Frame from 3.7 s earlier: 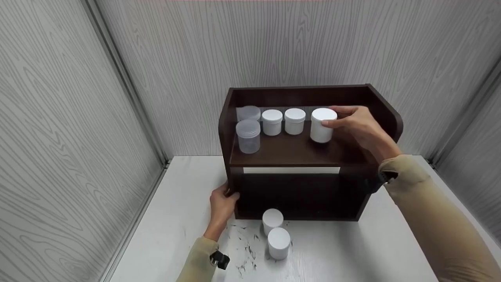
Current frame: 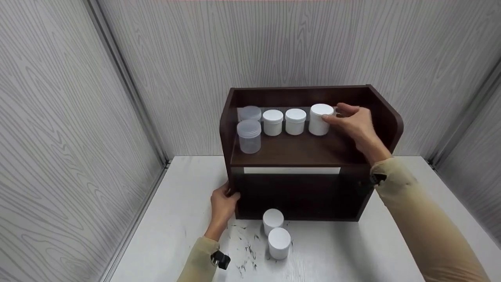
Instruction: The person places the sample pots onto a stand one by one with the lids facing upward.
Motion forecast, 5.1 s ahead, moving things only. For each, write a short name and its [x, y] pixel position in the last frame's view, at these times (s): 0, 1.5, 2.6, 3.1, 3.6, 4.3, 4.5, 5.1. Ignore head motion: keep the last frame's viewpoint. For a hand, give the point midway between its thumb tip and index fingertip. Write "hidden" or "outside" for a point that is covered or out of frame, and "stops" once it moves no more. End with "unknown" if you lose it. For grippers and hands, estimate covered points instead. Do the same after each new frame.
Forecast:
right hand: [327, 106] [325, 205] [283, 234] stops

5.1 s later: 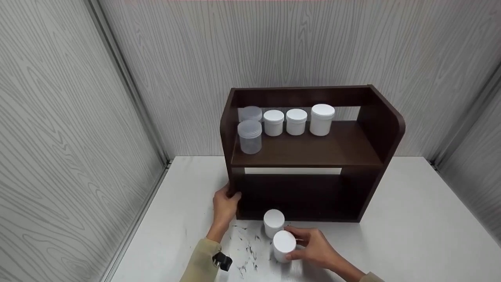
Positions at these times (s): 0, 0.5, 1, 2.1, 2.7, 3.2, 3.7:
white sample pot: [284, 246] [284, 246] [285, 245] [295, 231] [297, 216] [296, 192] [292, 163]
right hand: [282, 237] [282, 237] [283, 237] [293, 222] [295, 207] [294, 181] [291, 151]

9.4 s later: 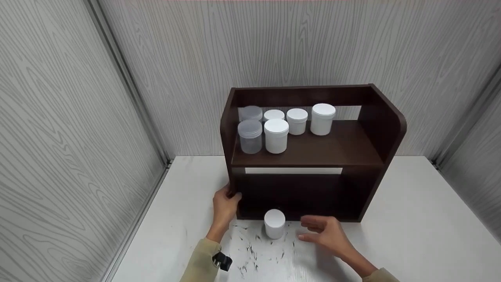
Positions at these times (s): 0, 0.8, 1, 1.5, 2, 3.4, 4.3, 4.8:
white sample pot: [275, 223] [274, 223] [274, 224] [277, 226] [277, 226] [289, 230] [302, 216] [307, 197]
right hand: [297, 223] [275, 214] [274, 215] [276, 217] [275, 217] [287, 220] [300, 206] [305, 186]

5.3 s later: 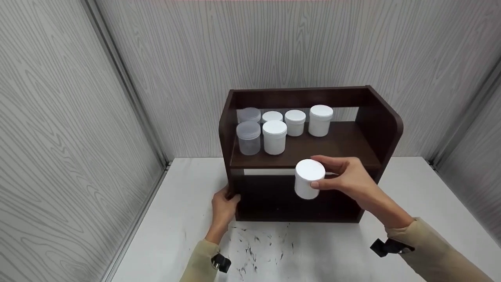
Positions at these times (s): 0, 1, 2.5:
white sample pot: [309, 179] [304, 142] [299, 137]
right hand: [308, 167] [302, 129] [297, 124]

